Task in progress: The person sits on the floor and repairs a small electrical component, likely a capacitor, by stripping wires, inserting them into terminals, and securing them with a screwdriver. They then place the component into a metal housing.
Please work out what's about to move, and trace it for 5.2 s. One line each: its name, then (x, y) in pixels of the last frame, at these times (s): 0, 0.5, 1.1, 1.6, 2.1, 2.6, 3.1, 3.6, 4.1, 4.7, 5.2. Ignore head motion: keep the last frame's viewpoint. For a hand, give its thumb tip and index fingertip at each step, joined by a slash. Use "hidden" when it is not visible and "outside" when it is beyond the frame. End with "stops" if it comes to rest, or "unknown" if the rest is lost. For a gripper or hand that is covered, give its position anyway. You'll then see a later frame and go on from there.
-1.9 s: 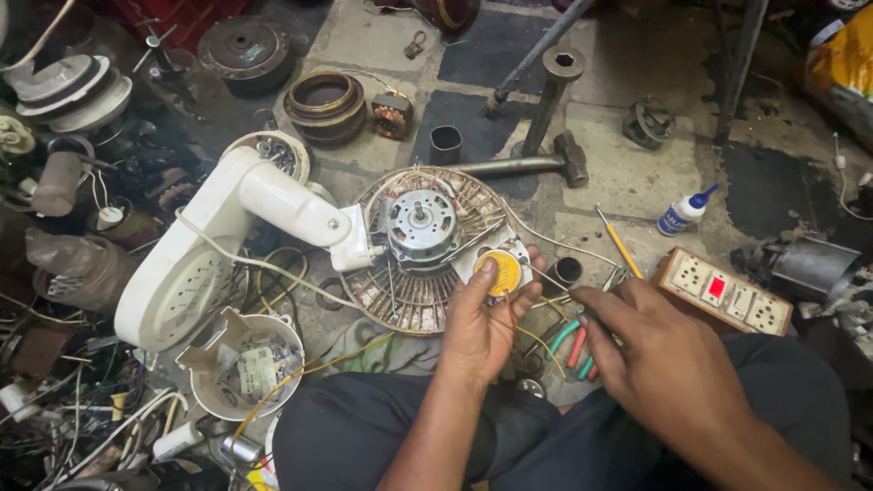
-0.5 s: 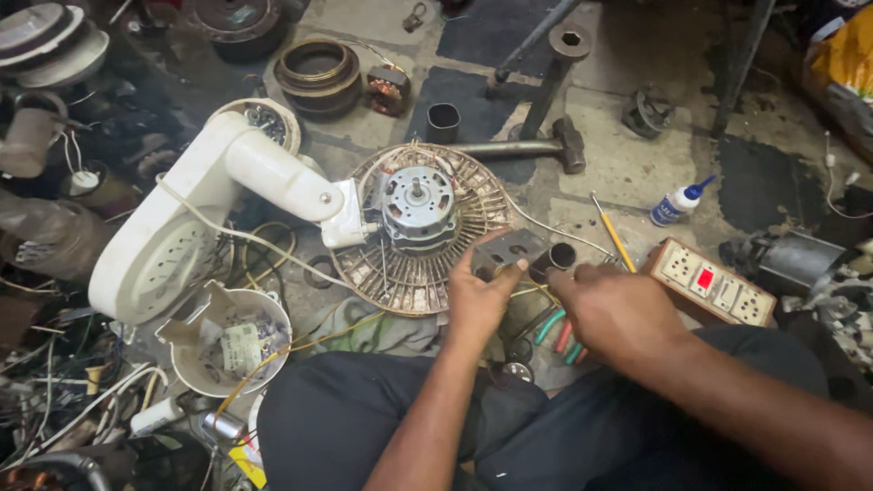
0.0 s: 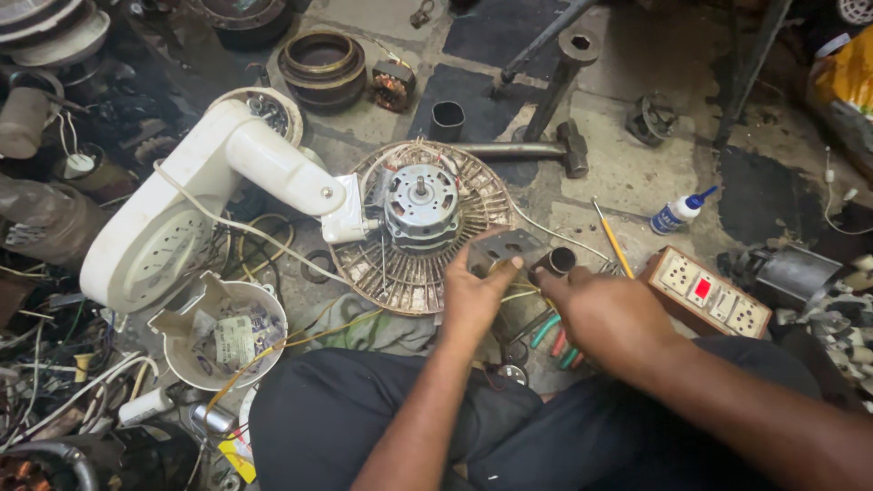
small green-handled screwdriver: (540, 276) (534, 280) (553, 290) (544, 277) (546, 282) (533, 283) (564, 278) (543, 301) (517, 281) (546, 293) (552, 314)
right hand: (563, 302)/(557, 277) (557, 300)/(543, 272) (549, 285)/(543, 285) (546, 288)/(546, 277) (548, 284)/(540, 281) (553, 306)/(527, 276) (568, 276)/(567, 291) (540, 317)/(531, 289) (541, 322)/(520, 281) (539, 286)/(531, 276) (562, 320)/(551, 335)

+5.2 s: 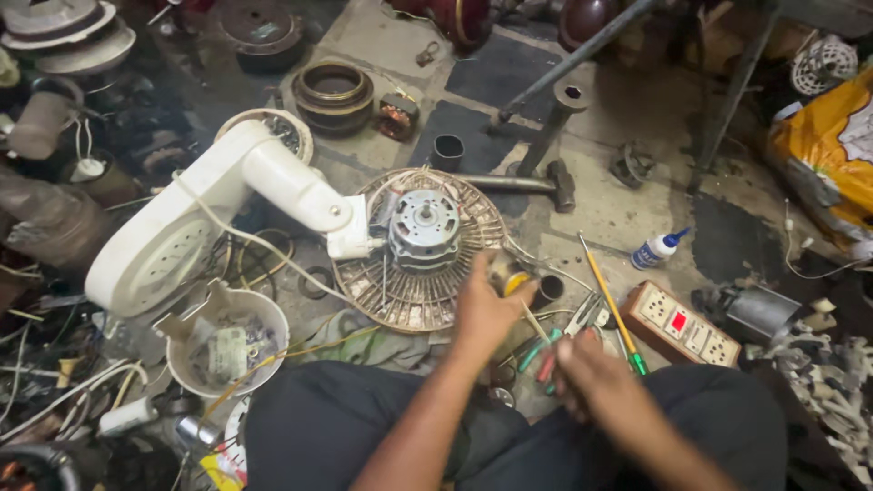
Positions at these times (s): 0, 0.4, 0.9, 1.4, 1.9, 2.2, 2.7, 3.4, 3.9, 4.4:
small round motor with yellow label and metal bracket: (513, 274) (505, 266) (509, 267) (497, 258) (500, 260) (504, 264) (511, 259) stops
small green-handled screwdriver: (548, 341) (507, 440) stops
long yellow-shaft screwdriver: (611, 304) (615, 295) (618, 274) (599, 353) (593, 362) (606, 359) (606, 362) (608, 368) (611, 358) (610, 357)
left hand: (533, 285)/(503, 253) (516, 268)/(506, 246) (530, 279)/(515, 252) (514, 268)/(494, 238) (513, 268)/(495, 241) (511, 275)/(499, 244) (518, 271)/(502, 241) (511, 274)/(497, 238) stops
right hand: (561, 347)/(549, 362) (628, 346)/(628, 338) (618, 303)/(627, 308) (701, 419)/(701, 383) (655, 418)/(650, 390) (675, 418)/(664, 387) (674, 426)/(659, 395) (672, 446)/(661, 404) (673, 444)/(668, 409) (666, 436)/(657, 397)

